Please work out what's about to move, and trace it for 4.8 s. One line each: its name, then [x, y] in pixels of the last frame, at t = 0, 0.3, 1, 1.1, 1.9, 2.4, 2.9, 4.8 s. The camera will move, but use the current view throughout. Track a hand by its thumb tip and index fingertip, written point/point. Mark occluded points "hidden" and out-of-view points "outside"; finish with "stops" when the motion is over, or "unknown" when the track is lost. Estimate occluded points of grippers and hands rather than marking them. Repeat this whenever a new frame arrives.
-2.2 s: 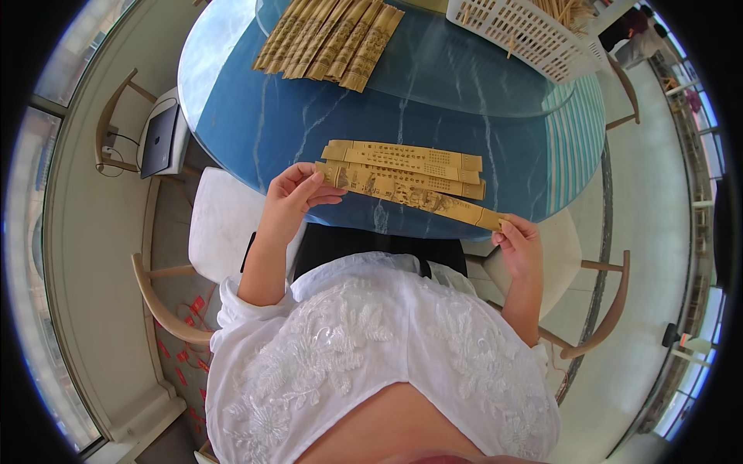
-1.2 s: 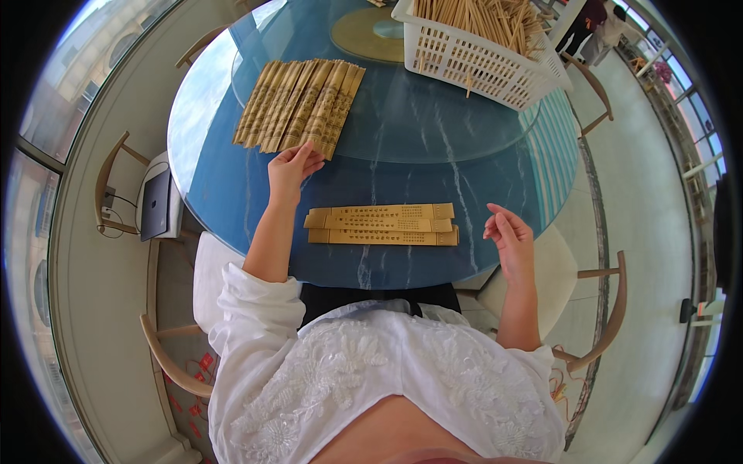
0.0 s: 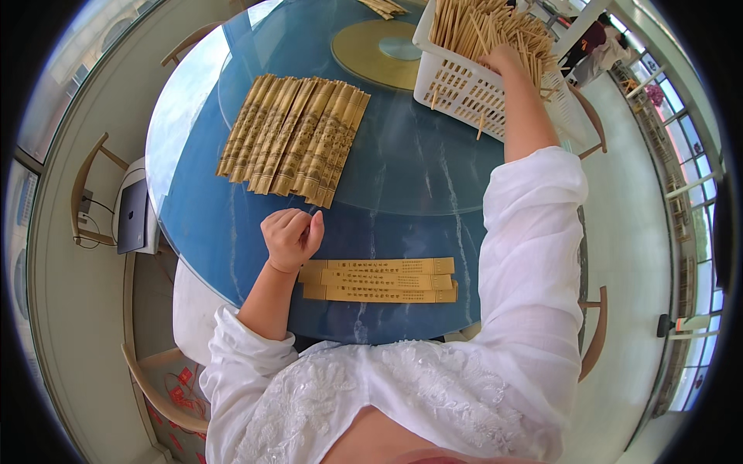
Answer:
printed tan paper chopstick sleeve: [377, 268] [377, 268] [377, 268] [377, 268] [377, 268] [381, 266] [396, 268] [324, 290]
pair of wooden chopsticks: hidden hidden [433, 259] [432, 266] [432, 294] [473, 283] [480, 281] [388, 297]
left hand: [317, 208]/[300, 235] [319, 205]/[304, 231] [394, 313]/[403, 306] [394, 326]/[400, 317] [390, 355]/[396, 347] [377, 286]/[383, 276] [383, 276]/[383, 271] [374, 332]/[376, 334]
right hand: [474, 57]/[491, 68] [515, 6]/[522, 7] [443, 232]/[429, 247] [441, 242]/[423, 252] [432, 292]/[417, 299] [483, 297]/[482, 278] [480, 292]/[482, 275] [384, 330]/[387, 318]

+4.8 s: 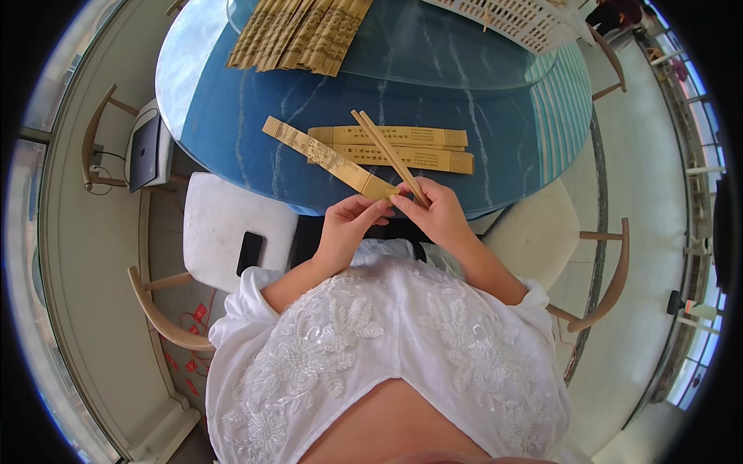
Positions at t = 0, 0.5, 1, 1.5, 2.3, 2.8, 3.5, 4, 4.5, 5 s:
printed tan paper chopstick sleeve: [329, 159] [339, 154] [352, 186] [351, 188] [334, 175] [332, 177] [336, 186] [343, 182] [338, 162] [325, 173]
pair of wooden chopsticks: [398, 166] [422, 152] [439, 145] [440, 147] [486, 190] [492, 189] [483, 190] [461, 188] [442, 190] [421, 190]
left hand: [383, 206]/[386, 209] [402, 196]/[412, 183] [414, 194]/[422, 178] [414, 192]/[424, 180] [400, 173]/[400, 167] [399, 177]/[400, 173] [404, 188]/[406, 184] [416, 172]/[415, 159] [366, 179]/[374, 187] [365, 178]/[374, 169]
right hand: [394, 202]/[398, 192] [415, 189]/[415, 185] [429, 184]/[428, 181] [431, 182]/[430, 179] [488, 198]/[485, 178] [491, 198]/[488, 179] [481, 197]/[476, 180] [446, 194]/[441, 176] [437, 199]/[438, 174] [416, 203]/[419, 170]

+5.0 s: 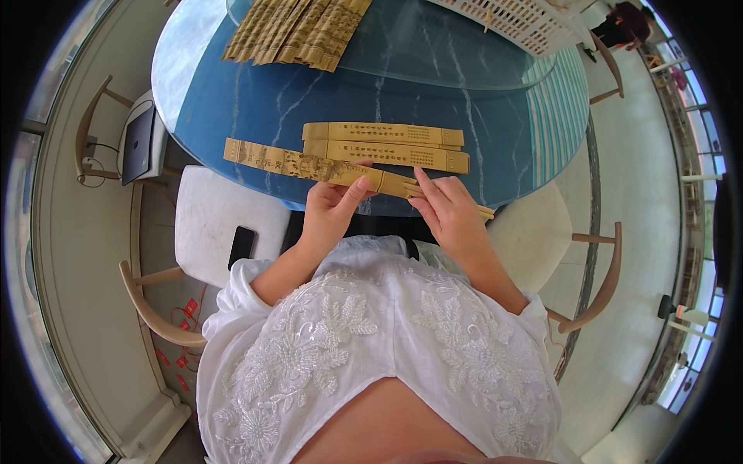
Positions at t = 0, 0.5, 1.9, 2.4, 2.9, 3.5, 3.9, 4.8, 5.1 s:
printed tan paper chopstick sleeve: [319, 169] [290, 140] [315, 144] [315, 145] [335, 154] [331, 151] [379, 163] [330, 41] [321, 30]
pair of wooden chopsticks: [416, 189] [382, 176] [399, 196] [400, 197] hidden hidden hidden hidden hidden
left hand: [359, 175]/[369, 167] [315, 149]/[329, 145] [348, 163]/[365, 162] [348, 163]/[364, 161] [372, 178]/[386, 177] [370, 173]/[386, 169] [288, 133]/[302, 127] [281, 103]/[295, 103] [295, 66]/[305, 67]
right hand: [410, 202]/[415, 169] [457, 213]/[447, 197] [425, 213]/[414, 195] [425, 211]/[415, 193] [413, 210]/[404, 195] [421, 205]/[414, 196] [472, 212]/[467, 204] [496, 170]/[484, 166] [490, 171]/[478, 168]

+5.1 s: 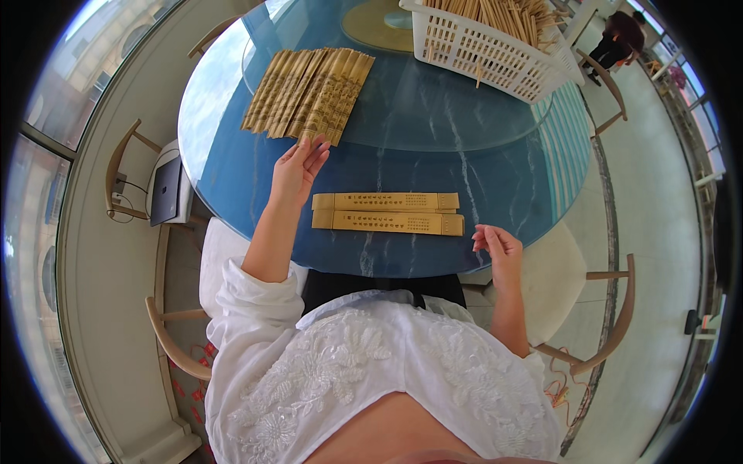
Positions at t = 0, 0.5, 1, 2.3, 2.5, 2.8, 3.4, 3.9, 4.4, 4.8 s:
pair of wooden chopsticks: hidden hidden hidden outside [455, 117] [445, 202] [444, 256] [432, 260] [453, 222] [466, 214]
left hand: [305, 138]/[315, 137] [315, 153]/[313, 175] [317, 169]/[306, 186] [323, 167]/[312, 181] [326, 165]/[324, 159] [358, 206]/[362, 175] [376, 245]/[380, 244] [366, 256]/[378, 247] [351, 238]/[353, 219] [344, 225]/[348, 216]
right hand: [487, 228]/[477, 226] [493, 196]/[486, 190] [492, 26]/[493, 23] [507, 25]/[506, 19] [486, 123]/[482, 107] [474, 208]/[469, 193] [461, 261]/[449, 245] [452, 265]/[442, 250] [470, 243]/[470, 226] [479, 233]/[481, 218]

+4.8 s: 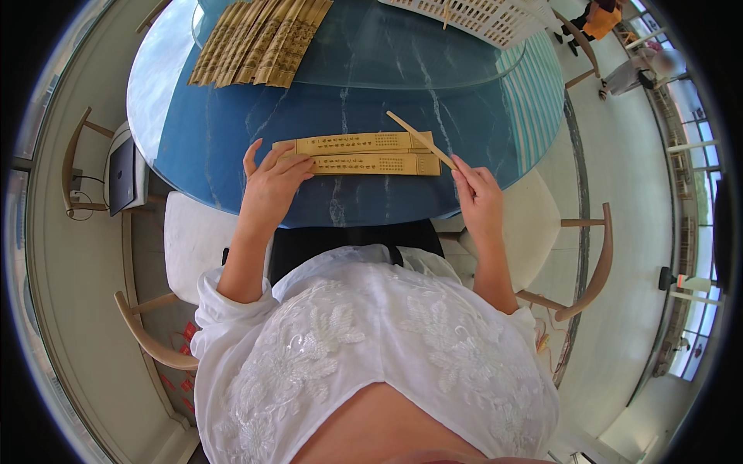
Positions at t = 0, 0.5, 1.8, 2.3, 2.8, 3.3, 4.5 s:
pair of wooden chopsticks: [439, 153] [439, 151] [478, 143] [488, 128] [371, 158] [389, 148] [407, 141]
printed tan paper chopstick sleeve: [358, 165] [362, 175] [374, 164] [345, 109] [304, 188] [310, 175] [319, 186]
left hand: [304, 175]/[308, 164] [296, 163]/[302, 156] [281, 171]/[288, 152] [283, 183]/[286, 177] [358, 199]/[371, 200] [376, 199]/[383, 186] [388, 192]/[396, 181]
right hand: [454, 173]/[455, 157] [452, 170]/[450, 158] [463, 165]/[461, 168] [465, 153]/[463, 152] [377, 198]/[379, 191] [394, 191]/[392, 191] [408, 184]/[407, 179]

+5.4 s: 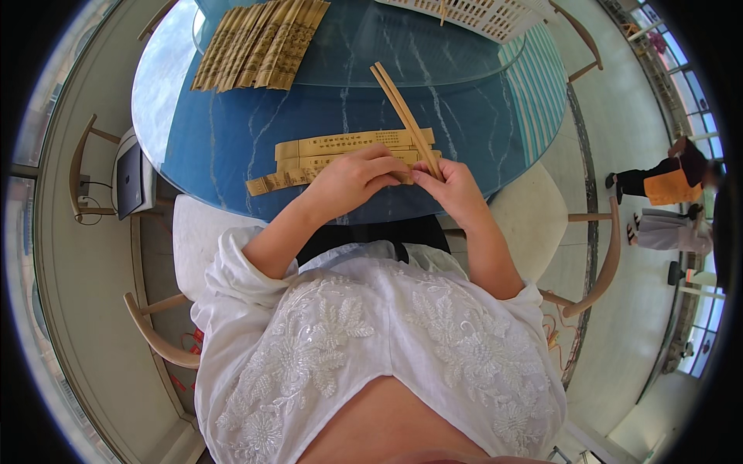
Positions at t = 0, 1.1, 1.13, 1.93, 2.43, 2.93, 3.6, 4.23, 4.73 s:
pair of wooden chopsticks: [416, 132] [417, 131] [419, 136] [475, 180] [473, 180] [468, 180] [467, 178] [473, 187] [473, 184]
printed tan paper chopstick sleeve: [325, 173] [325, 181] [325, 180] [317, 180] [320, 182] [323, 187] [318, 190] [322, 202] [324, 199]
left hand: [394, 184]/[402, 174] [395, 179]/[398, 172] [393, 176]/[397, 170] [386, 165]/[387, 161] [390, 172]/[396, 161] [392, 168]/[399, 156] [397, 172]/[405, 161] [389, 197]/[405, 163] [388, 196]/[408, 159]
right hand: [412, 175]/[410, 173] [420, 171]/[418, 157] [426, 170]/[424, 154] [486, 191]/[479, 172] [483, 190]/[475, 171] [481, 188]/[470, 172] [479, 182]/[468, 166] [479, 191]/[470, 176] [480, 191]/[472, 174]

